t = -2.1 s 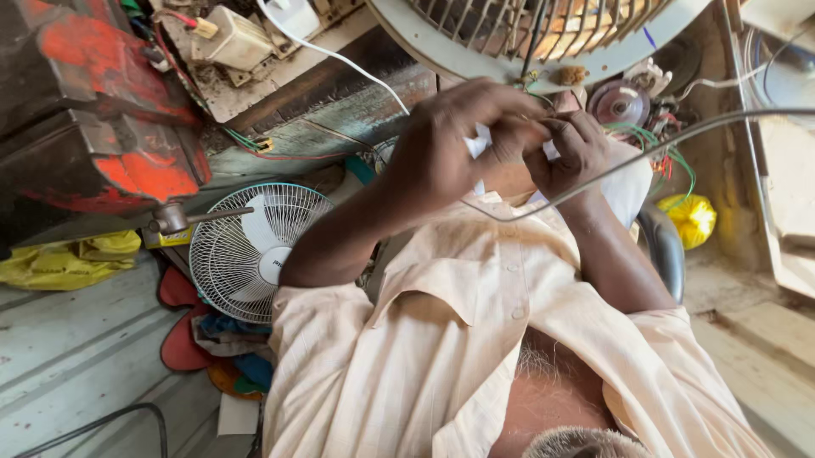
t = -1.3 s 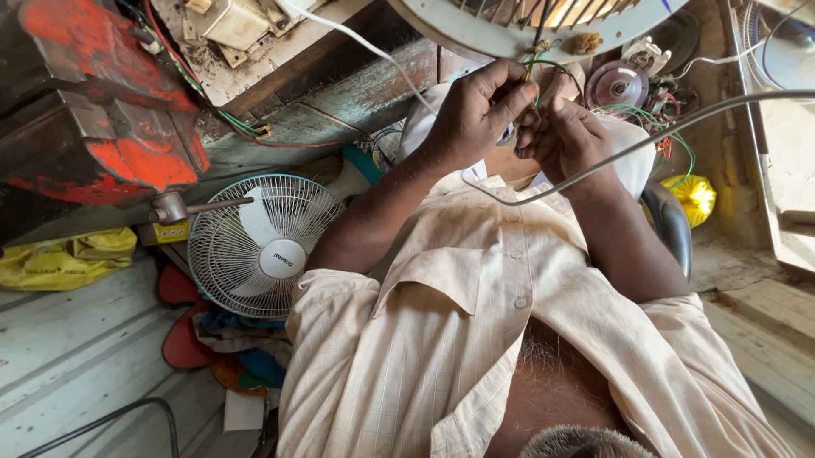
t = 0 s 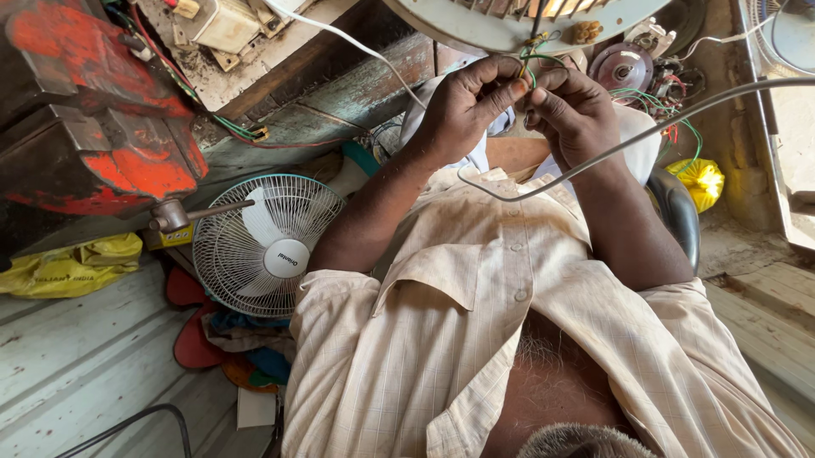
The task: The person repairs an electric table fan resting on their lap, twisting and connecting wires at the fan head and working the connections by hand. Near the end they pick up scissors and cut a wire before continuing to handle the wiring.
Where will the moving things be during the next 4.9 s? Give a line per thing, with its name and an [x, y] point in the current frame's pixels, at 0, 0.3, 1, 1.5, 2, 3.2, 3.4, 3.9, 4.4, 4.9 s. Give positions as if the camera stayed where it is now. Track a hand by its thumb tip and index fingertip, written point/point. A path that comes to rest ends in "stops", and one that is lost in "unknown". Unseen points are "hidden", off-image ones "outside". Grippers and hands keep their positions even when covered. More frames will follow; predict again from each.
bundle of thin green, yellow and black fan wires: [530, 65] [526, 65] [523, 57] [515, 71] [528, 82] [546, 77] [542, 72] [523, 74] [519, 71] [517, 59]
left hand: [521, 88]/[529, 81] [516, 94]/[523, 85] [482, 79]/[500, 81] [496, 118]/[506, 104] [517, 125]/[529, 112] [536, 95]/[554, 54] [529, 100]/[540, 74] [501, 108]/[514, 89] [503, 110]/[507, 81] [504, 72]/[507, 42]
right hand: [539, 94]/[537, 94] [533, 101]/[534, 96] [561, 112]/[570, 99] [540, 117]/[542, 100] [523, 154]/[535, 144] [569, 90]/[551, 105] [563, 105]/[546, 115] [528, 124]/[536, 127] [515, 116]/[528, 104] [505, 103]/[545, 66]

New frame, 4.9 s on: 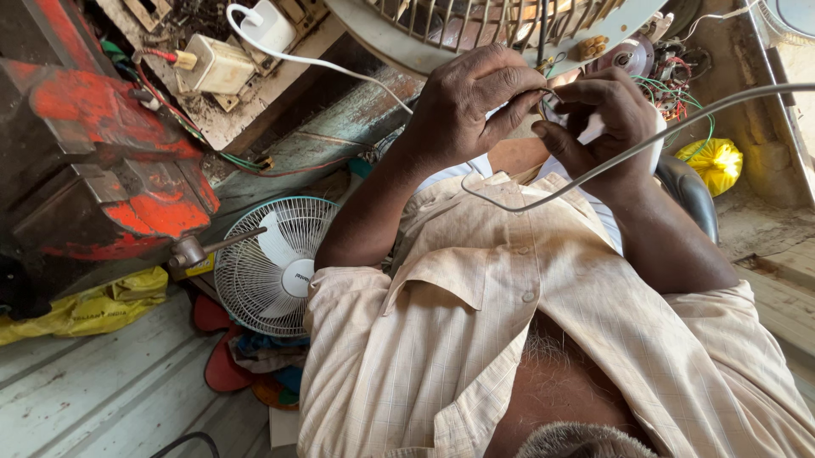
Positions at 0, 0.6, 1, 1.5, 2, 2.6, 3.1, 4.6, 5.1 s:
bundle of thin green, yellow and black fan wires: [545, 92] [554, 88] [558, 85] [565, 87] [565, 69] [556, 57] [522, 45] [548, 36] [554, 40]
left hand: [537, 103]/[539, 83] [551, 96]/[550, 76] [557, 94]/[554, 69] [566, 98]/[563, 78] [566, 69]/[562, 48] [550, 53]/[542, 44] outside [510, 60]/[512, 37] [518, 75]/[522, 48]
right hand: [536, 123]/[567, 93] [579, 102]/[574, 100] [564, 95]/[574, 77] [601, 82]/[590, 114] [567, 83]/[575, 71] [565, 76]/[572, 83] [573, 60]/[589, 49] [589, 50]/[604, 37] [596, 41]/[606, 34]

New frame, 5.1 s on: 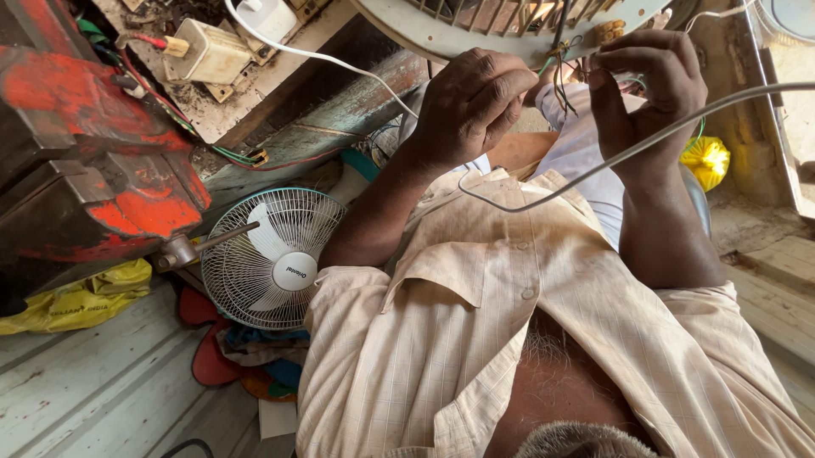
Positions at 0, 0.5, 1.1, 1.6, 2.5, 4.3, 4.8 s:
bundle of thin green, yellow and black fan wires: [559, 66] [558, 63] [568, 72] [570, 73] [554, 52] hidden [579, 67]
left hand: [525, 96]/[531, 74] [522, 100]/[534, 81] [541, 105]/[548, 81] [538, 107]/[544, 81] [522, 71]/[524, 48] [505, 76]/[496, 60] [542, 96]/[550, 61]
right hand: [596, 67]/[605, 62] [579, 67]/[588, 50] [588, 51]/[589, 50] [634, 56]/[640, 36] [577, 78]/[582, 78] [603, 92]/[595, 75] [608, 73]/[618, 35]

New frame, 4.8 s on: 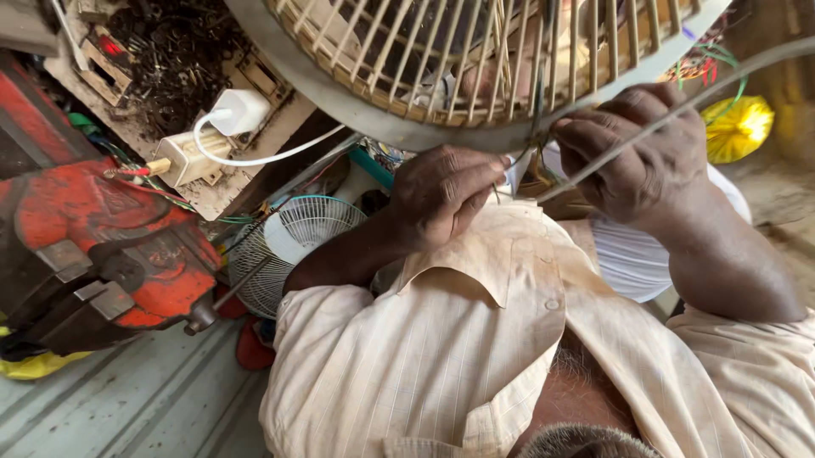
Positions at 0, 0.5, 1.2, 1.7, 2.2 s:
bundle of thin green, yellow and black fan wires: [532, 153] [508, 157] [501, 139] [508, 145] [511, 145]
left hand: [499, 176]/[496, 165] [479, 156]/[469, 149] [459, 164]/[443, 154] [470, 153]/[457, 150] [486, 165]/[470, 151]
right hand: [567, 145]/[569, 123] [515, 173]/[531, 164] [560, 153]/[546, 143] [542, 167]/[540, 161] [539, 166]/[543, 158]

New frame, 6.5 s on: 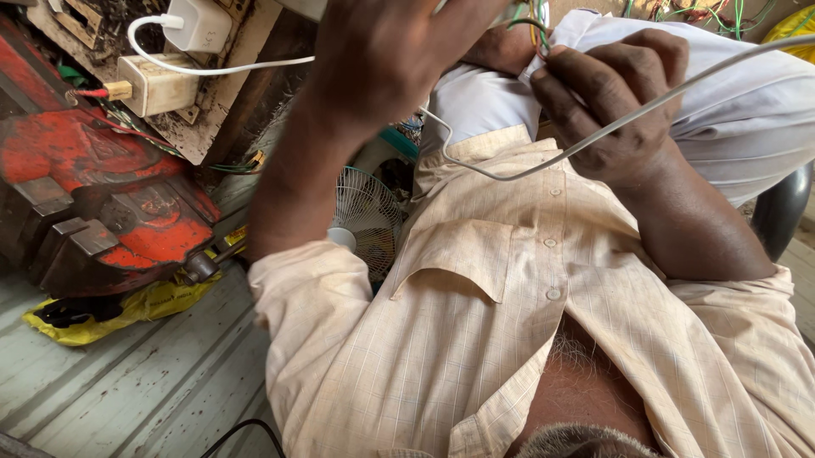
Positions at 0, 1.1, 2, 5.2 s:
bundle of thin green, yellow and black fan wires: [536, 28] [517, 25] [515, 26] hidden
right hand: [547, 90]/[536, 75] [555, 59]/[564, 44] [553, 28]/[547, 17] [568, 41]/[559, 38]

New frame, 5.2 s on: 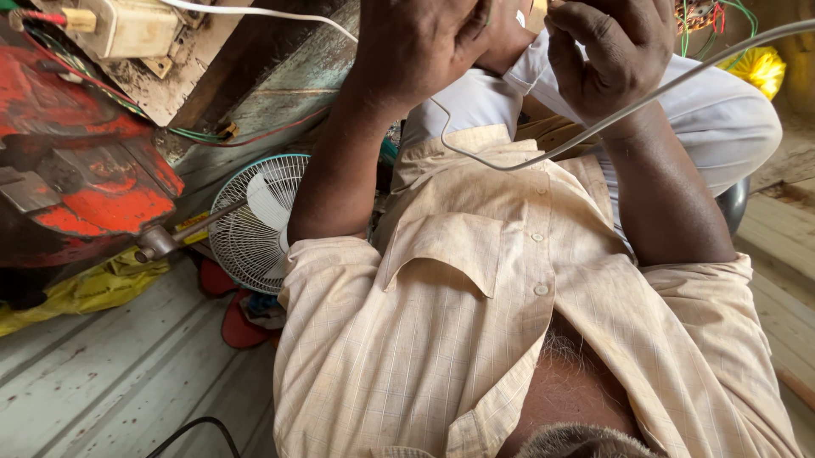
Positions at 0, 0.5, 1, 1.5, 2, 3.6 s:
bundle of thin green, yellow and black fan wires: hidden hidden [528, 16] [528, 14] [551, 12] [557, 17]

